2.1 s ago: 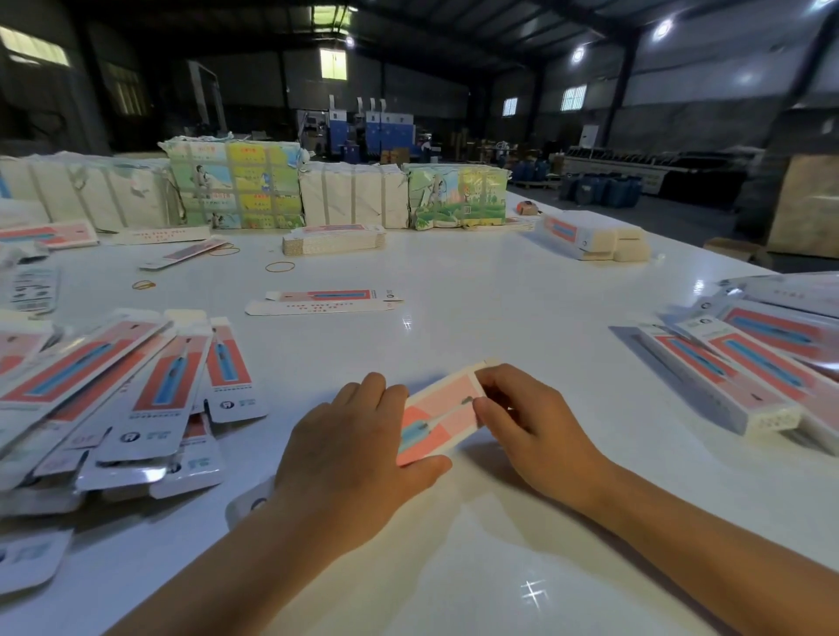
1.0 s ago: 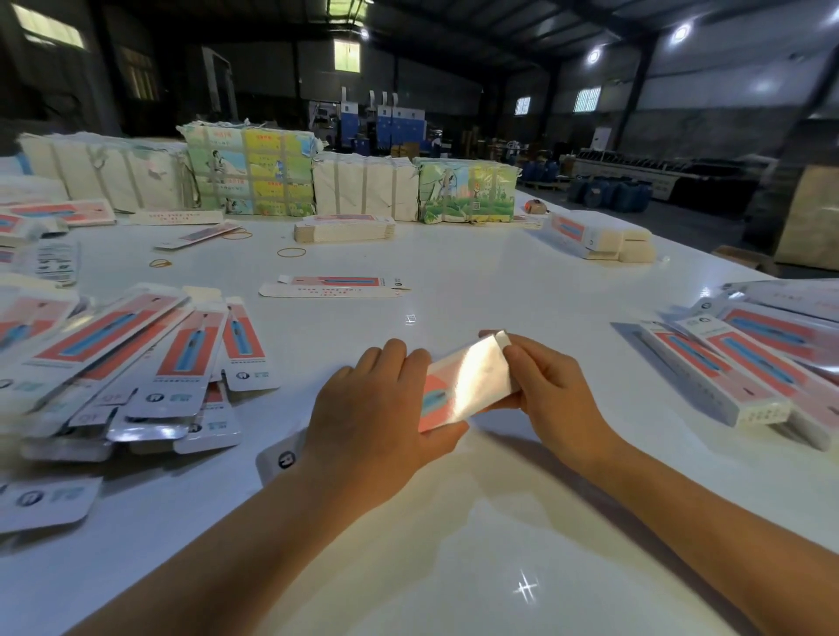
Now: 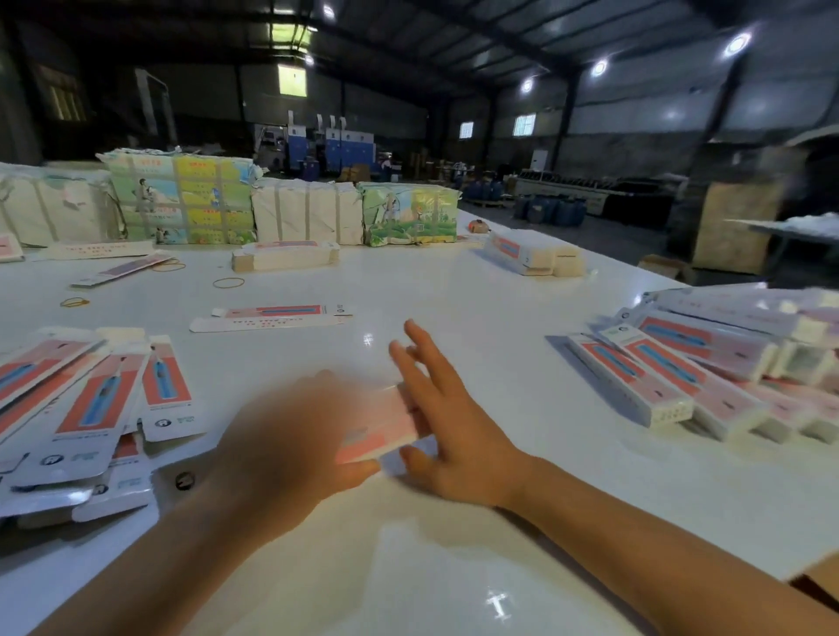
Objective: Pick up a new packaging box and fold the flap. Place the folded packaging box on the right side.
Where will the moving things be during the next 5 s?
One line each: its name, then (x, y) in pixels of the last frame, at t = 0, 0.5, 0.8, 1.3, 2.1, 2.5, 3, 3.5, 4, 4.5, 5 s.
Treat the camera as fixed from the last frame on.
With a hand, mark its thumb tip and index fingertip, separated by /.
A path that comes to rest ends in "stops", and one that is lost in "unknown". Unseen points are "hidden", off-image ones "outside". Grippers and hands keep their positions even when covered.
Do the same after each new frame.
pink and white packaging box: (334, 433) (677, 214) (789, 294) hidden hidden hidden hidden hidden hidden hidden hidden
pink and white packaging box: (18, 371) (18, 371) (18, 371) (18, 371) (11, 393) (112, 311) (339, 454) (330, 441) (339, 453) (351, 452) (350, 448)
left hand: (360, 487)/(339, 409) (392, 452)/(383, 434) (397, 454)/(387, 437) (383, 455)/(388, 438) (68, 391)/outside (184, 326)/(133, 266) (377, 459)/(351, 393) (382, 432)/(353, 373) (394, 448)/(369, 377) (407, 442)/(378, 371) (403, 447)/(373, 377)
right hand: (391, 438)/(390, 344) (714, 238)/(742, 200) (832, 315)/(827, 291) (424, 416)/(421, 419) (429, 414)/(434, 431) (434, 417)/(428, 431) (439, 414)/(434, 422) (434, 383)/(426, 388) (443, 392)/(443, 414) (438, 379)/(426, 395) (452, 374)/(423, 375)

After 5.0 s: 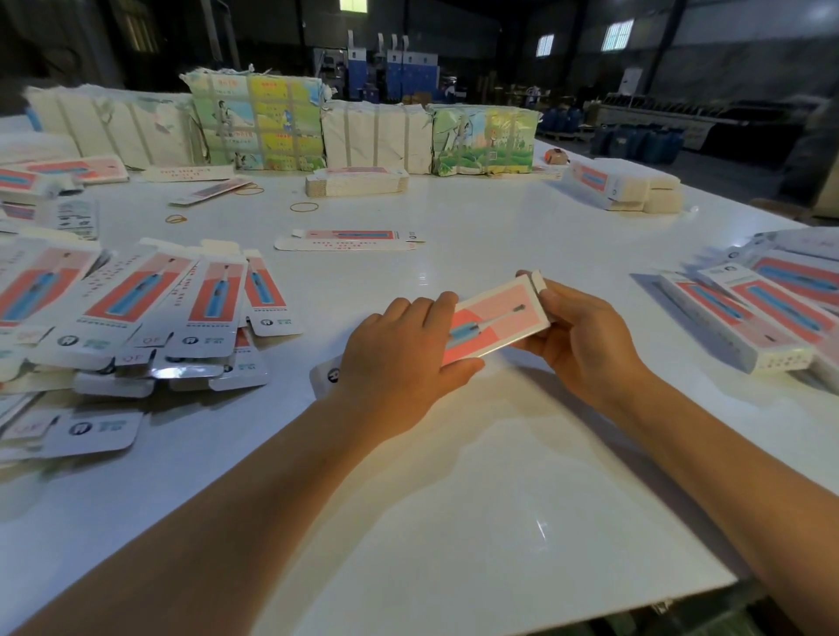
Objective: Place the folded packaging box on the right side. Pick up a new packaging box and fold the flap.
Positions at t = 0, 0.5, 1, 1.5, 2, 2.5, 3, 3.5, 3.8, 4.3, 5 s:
pink and white packaging box: (446, 337) (449, 336) (448, 329) (640, 157) outside hidden hidden hidden hidden hidden hidden
pink and white packaging box: (214, 303) (214, 303) (214, 303) (214, 303) (214, 303) (214, 303) (214, 303) (203, 302) (320, 194) (435, 363) (387, 318)
left hand: (484, 354)/(454, 287) (489, 343)/(456, 278) (463, 359)/(437, 304) (487, 380)/(474, 355) (487, 371)/(477, 364) (469, 368)/(474, 349) (274, 258)/(248, 253) (226, 308)/(216, 294) (294, 224)/(336, 180) (470, 387)/(464, 323) (435, 330)/(404, 269)
right hand: (534, 291)/(507, 287) (519, 301)/(503, 301) (501, 338)/(520, 244) (686, 217)/(707, 163) outside (541, 335)/(538, 348) (542, 331)/(536, 343) (547, 337)/(534, 337) (540, 326)/(531, 328) (544, 334)/(535, 330) (483, 292)/(471, 267)

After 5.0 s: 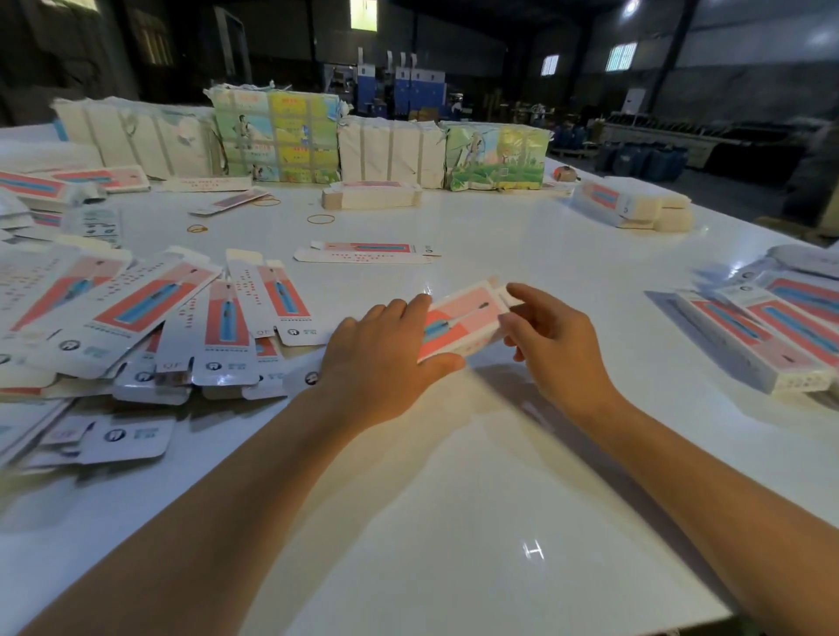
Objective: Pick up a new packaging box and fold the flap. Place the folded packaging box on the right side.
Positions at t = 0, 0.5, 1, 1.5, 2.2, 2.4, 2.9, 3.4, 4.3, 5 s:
pink and white packaging box: (419, 336) (427, 350) (433, 354) (443, 350) (431, 352) (432, 350) outside outside stops
pink and white packaging box: (140, 306) (140, 306) (140, 306) (140, 306) (140, 306) (140, 306) hidden hidden (158, 286) (248, 205)
left hand: (462, 348)/(430, 286) (478, 366)/(453, 294) (485, 363)/(453, 297) (492, 366)/(462, 293) (470, 373)/(435, 315) (470, 380)/(438, 322) (500, 399)/(487, 382) (509, 393)/(499, 374) (237, 265)/(221, 252) (248, 241)/(297, 167)
right hand: (509, 311)/(497, 285) (518, 326)/(498, 329) (523, 305)/(502, 324) (532, 315)/(500, 316) (486, 354)/(490, 293) (490, 362)/(477, 286) outside (743, 219)/(729, 201) (530, 366)/(514, 359) (516, 364)/(506, 361)

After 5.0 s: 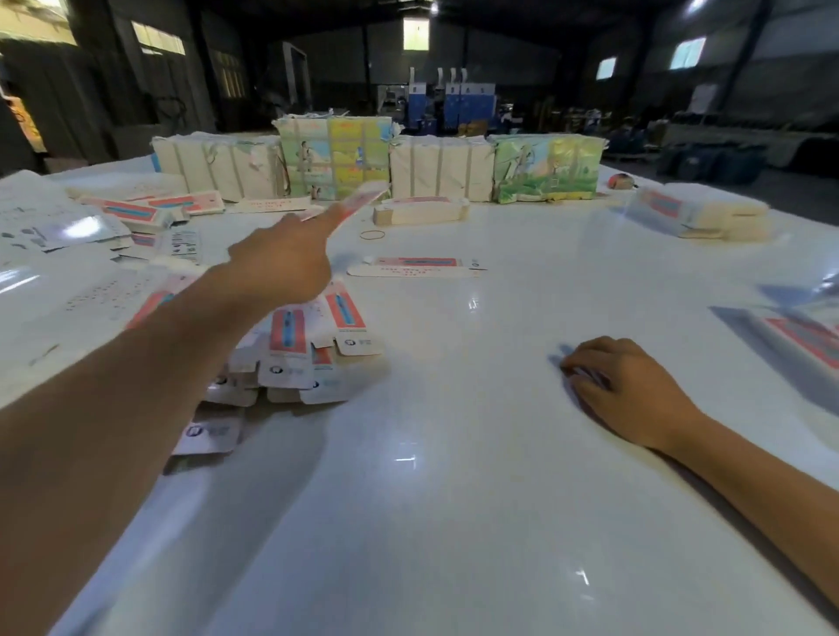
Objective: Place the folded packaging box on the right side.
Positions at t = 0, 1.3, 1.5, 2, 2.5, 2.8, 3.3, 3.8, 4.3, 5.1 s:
pink and white packaging box: (321, 226) (521, 363) (523, 367) (539, 365) (547, 370) (545, 366) (552, 364) (542, 365) (521, 359) outside
left hand: (318, 257)/(363, 189) (546, 380)/(543, 302) (550, 387)/(550, 310) (564, 385)/(557, 314) (565, 393)/(566, 319) (551, 402)/(552, 330) (552, 403)/(554, 335) (557, 399)/(552, 335) (523, 391)/(534, 329) (572, 410)/(573, 397)
right hand: (575, 379)/(563, 376) (597, 338)/(603, 295) (598, 341)/(579, 341) (601, 328)/(624, 285) (614, 326)/(595, 355) (620, 337)/(600, 315) (636, 330)/(602, 339) (611, 335)/(586, 320) (589, 359)/(593, 294) outside

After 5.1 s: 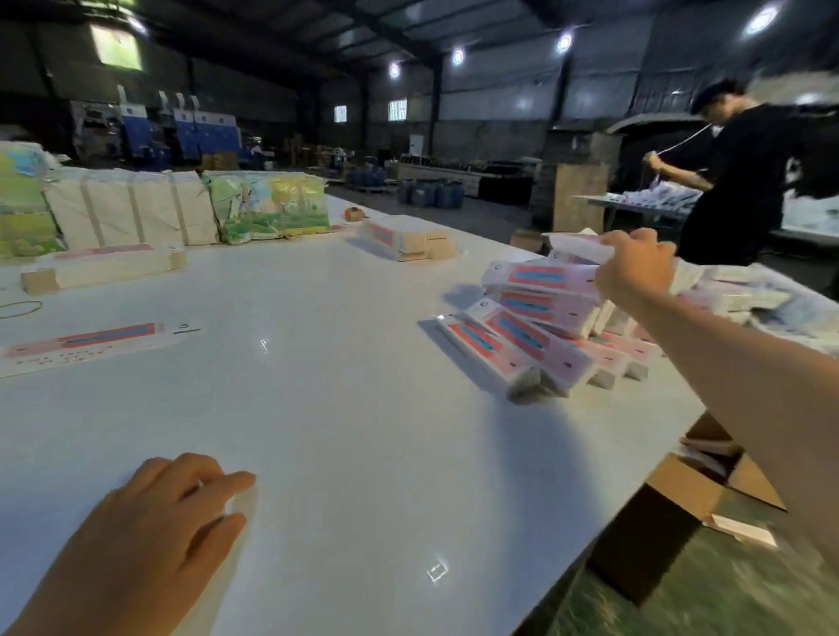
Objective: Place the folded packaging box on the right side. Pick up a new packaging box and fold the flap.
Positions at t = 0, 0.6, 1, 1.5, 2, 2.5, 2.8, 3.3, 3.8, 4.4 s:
pink and white packaging box: outside outside outside outside hidden (59, 525) (38, 519) (17, 513) (5, 530) (13, 548)
left hand: (243, 504)/(256, 480) (232, 499)/(254, 462) (219, 501)/(241, 469) outside outside (171, 514)/(209, 431) (168, 522)/(164, 410) (192, 482)/(149, 391) (201, 480)/(154, 399) (205, 497)/(167, 413)
right hand: (616, 266)/(607, 242) (277, 404)/(256, 398) (244, 459)/(236, 457) (248, 466)/(220, 481) (253, 464)/(239, 470) (260, 452)/(243, 450) (294, 375)/(264, 394) (282, 369)/(271, 389) (263, 402)/(249, 386) (265, 415)/(236, 430)

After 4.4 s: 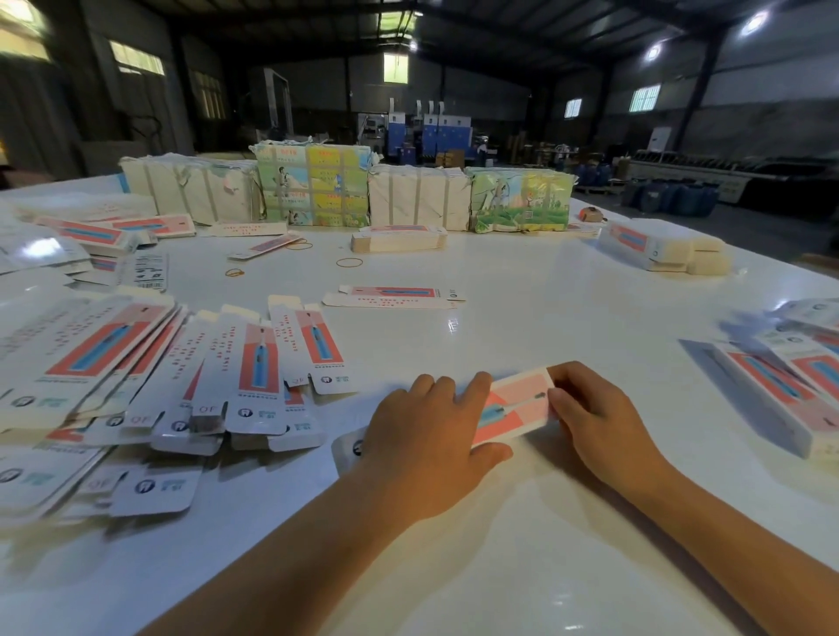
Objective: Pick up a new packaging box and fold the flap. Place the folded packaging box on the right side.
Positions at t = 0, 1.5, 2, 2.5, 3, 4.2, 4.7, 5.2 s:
pink and white packaging box: (469, 418) (480, 421) (476, 412) (471, 411) (537, 317) hidden hidden hidden
left hand: (517, 436)/(495, 360) (528, 435)/(506, 359) (525, 425)/(496, 347) (515, 426)/(493, 348) (542, 440)/(510, 409) (514, 457)/(513, 433) (296, 287)/(296, 277) (127, 371)/(104, 355)
right hand: (551, 387)/(533, 391) (571, 381)/(541, 394) (560, 369)/(539, 349) (523, 400)/(531, 340) (584, 366)/(577, 309) (541, 407)/(538, 412) unknown

